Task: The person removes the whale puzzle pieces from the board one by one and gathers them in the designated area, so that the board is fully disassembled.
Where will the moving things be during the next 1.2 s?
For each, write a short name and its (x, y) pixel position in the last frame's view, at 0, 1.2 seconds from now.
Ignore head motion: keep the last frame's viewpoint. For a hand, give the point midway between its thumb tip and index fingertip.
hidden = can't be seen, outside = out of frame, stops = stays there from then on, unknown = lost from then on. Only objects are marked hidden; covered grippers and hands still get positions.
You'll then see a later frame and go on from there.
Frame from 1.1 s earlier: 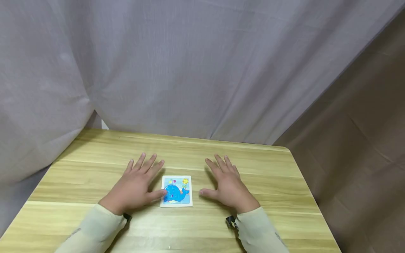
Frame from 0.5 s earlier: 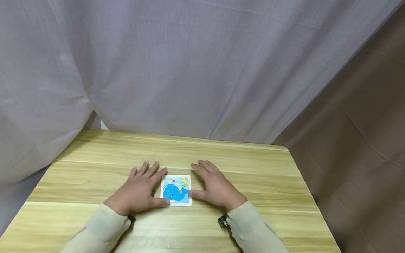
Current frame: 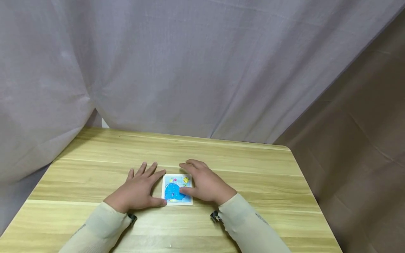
right hand: (186, 176) (175, 180)

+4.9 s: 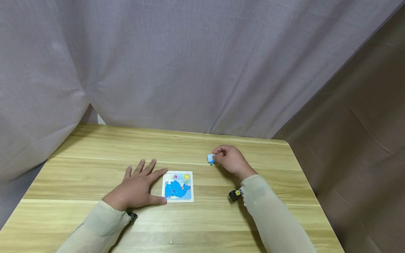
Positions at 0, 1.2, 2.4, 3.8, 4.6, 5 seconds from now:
right hand: (220, 155) (219, 154) (211, 154) (182, 176) stops

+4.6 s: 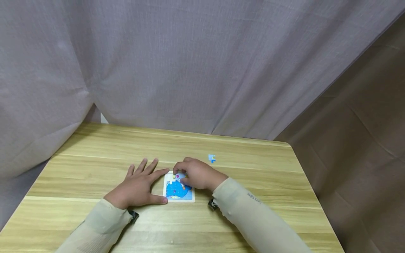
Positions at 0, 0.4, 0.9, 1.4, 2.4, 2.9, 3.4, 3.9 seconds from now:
puzzle piece with pink ball: (180, 176) (180, 177) (180, 177) (180, 178) (190, 169) (198, 165) (210, 157) (218, 153)
right hand: (184, 177) (185, 176) (185, 177) (188, 175) (198, 168) (206, 163) (218, 155) (227, 151)

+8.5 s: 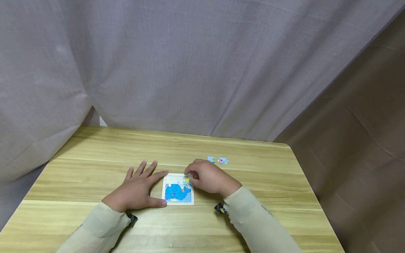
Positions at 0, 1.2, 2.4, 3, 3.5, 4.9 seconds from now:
puzzle piece with yellow sun: (187, 181) hidden (187, 180) (186, 179) (185, 177) (227, 157)
right hand: (195, 176) (192, 181) (192, 182) (191, 180) (192, 177) (233, 158)

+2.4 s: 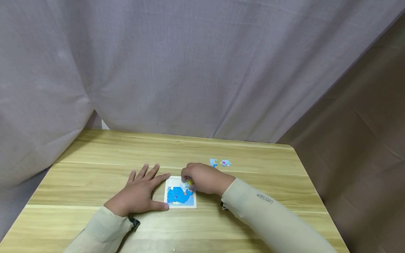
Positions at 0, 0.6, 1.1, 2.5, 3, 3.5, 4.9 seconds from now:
puzzle piece with yellow sun: (189, 183) (188, 182) (187, 180) (230, 159) (236, 161) (237, 162) hidden
right hand: (194, 184) (193, 182) (194, 180) (235, 160) (241, 161) (244, 161) (233, 156)

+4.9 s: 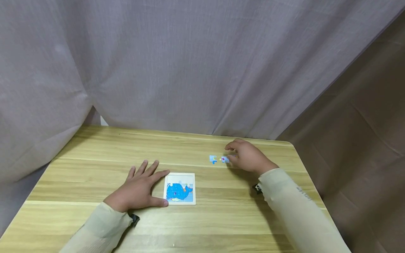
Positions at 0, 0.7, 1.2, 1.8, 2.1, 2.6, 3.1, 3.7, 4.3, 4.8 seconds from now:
blue whale head puzzle piece: (171, 188) (171, 188) (171, 188) (171, 188) (170, 188) (170, 188) (170, 188) (170, 188) (177, 185) (200, 170)
right hand: (233, 153) (200, 169) (183, 180) (175, 186) (175, 187) (176, 188) (175, 188) (176, 185) (185, 181) (209, 168)

